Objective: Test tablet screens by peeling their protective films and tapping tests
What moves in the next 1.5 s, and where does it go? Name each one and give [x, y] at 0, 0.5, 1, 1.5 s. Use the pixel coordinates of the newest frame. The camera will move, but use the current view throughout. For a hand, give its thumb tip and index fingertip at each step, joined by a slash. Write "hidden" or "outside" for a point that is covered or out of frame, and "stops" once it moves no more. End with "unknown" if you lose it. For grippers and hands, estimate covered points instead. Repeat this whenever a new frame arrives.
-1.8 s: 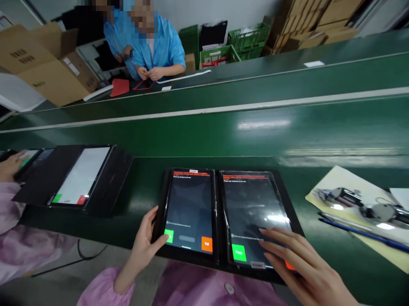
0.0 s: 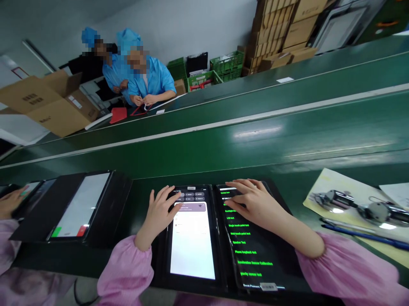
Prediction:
left hand: [178, 203]/[181, 194] [181, 206]/[182, 196] [198, 211]/[199, 200] [205, 218]/[206, 205]
right hand: [228, 197]/[228, 199] [232, 195]/[228, 196] [235, 201]/[229, 194] [267, 192]/[271, 176]

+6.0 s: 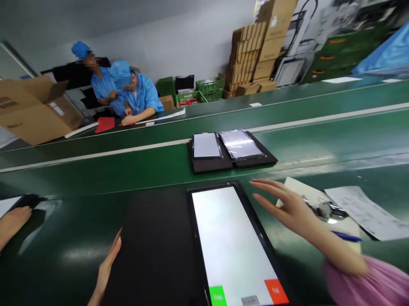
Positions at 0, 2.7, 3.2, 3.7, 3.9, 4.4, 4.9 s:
clear protective film: [233, 242] [227, 249] [211, 176] [212, 173] [211, 174] [215, 174] [224, 178]
left hand: [119, 233]/[127, 224] [193, 192]/[199, 188] outside/[191, 275] outside outside outside outside
right hand: [261, 195]/[252, 185] [252, 250]/[249, 263] [226, 168]/[229, 170] [230, 171]/[232, 173] [230, 171]/[232, 173] [233, 176]/[234, 176] [250, 190]/[251, 189]

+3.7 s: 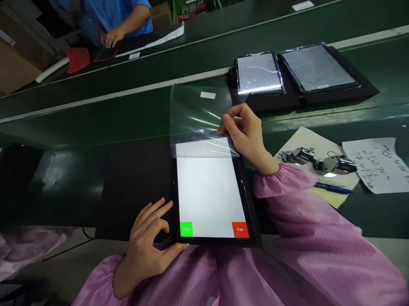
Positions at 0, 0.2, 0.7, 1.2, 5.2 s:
clear protective film: [201, 122] [201, 122] [205, 123] [213, 128] [226, 191]
left hand: [182, 235]/[166, 238] [181, 234]/[166, 240] [181, 235]/[164, 242] [184, 237]/[164, 241] [125, 205]/[85, 206]
right hand: [222, 116]/[226, 119] [222, 116]/[226, 119] [226, 122]/[227, 123] [241, 140]/[243, 139] [246, 251]/[231, 234]

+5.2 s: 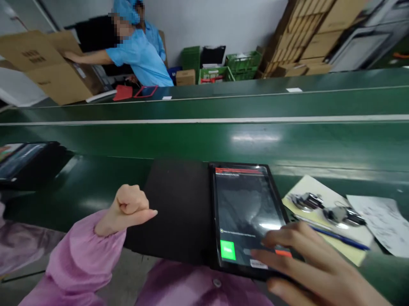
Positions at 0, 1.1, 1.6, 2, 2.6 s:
left hand: [157, 211]/[124, 204] [145, 195]/[144, 179] [160, 191]/[165, 192] [167, 198]/[171, 201] [160, 203]/[158, 198]
right hand: [272, 279]/[255, 261] [225, 176]/[222, 175] [225, 178]/[220, 176] [266, 165]/[264, 151] [267, 180]/[269, 156]

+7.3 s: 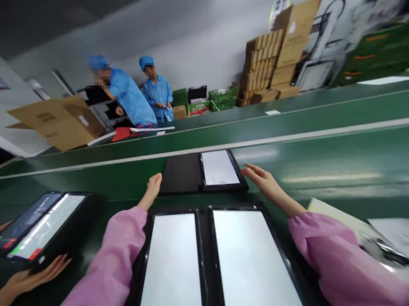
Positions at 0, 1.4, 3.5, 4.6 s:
clear protective film: [251, 258] hidden [249, 287] [233, 195]
right hand: [245, 170]/[240, 173] [277, 220]/[263, 214] outside [246, 190]/[250, 192]

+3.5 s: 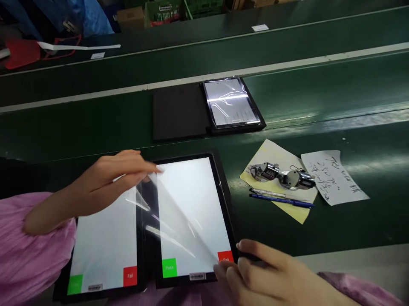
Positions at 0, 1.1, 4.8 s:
clear protective film: [185, 223] [188, 138] [148, 205]
clear protective film: [105, 238] [105, 238] [79, 229]
left hand: [146, 174]/[164, 173] [122, 181]/[129, 173] [41, 208]/[45, 205]
right hand: [243, 295]/[218, 285] [199, 130]/[204, 132] unknown

